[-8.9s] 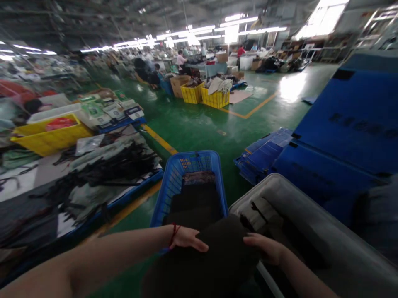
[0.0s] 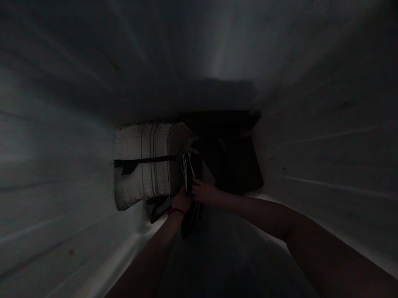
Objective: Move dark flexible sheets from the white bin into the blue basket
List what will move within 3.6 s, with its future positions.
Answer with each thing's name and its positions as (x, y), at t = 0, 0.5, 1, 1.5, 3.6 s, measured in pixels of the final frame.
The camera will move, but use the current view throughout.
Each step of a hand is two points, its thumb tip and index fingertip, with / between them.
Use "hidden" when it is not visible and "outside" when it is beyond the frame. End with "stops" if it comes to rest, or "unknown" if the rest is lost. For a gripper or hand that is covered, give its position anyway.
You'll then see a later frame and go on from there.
stack of dark sheets with pale edges: (192, 189) (196, 181) (189, 190) (194, 188) (191, 184)
dark flexible sheet: (243, 164) (243, 164) (237, 167) (235, 170) (241, 182)
right hand: (199, 201)/(199, 206) (218, 172)/(209, 169) (224, 178)/(221, 176) (238, 166)/(237, 167) (251, 180)/(247, 176)

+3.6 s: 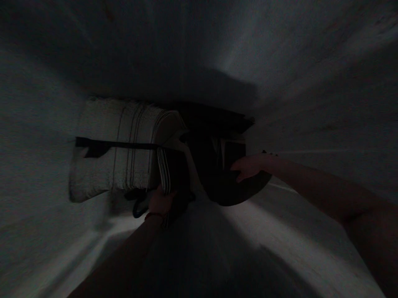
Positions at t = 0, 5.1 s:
stack of dark sheets with pale edges: (174, 180) (162, 184)
left hand: (177, 190)/(168, 185) (166, 191)/(151, 185)
right hand: (239, 183)/(235, 179) (196, 169)/(202, 160)

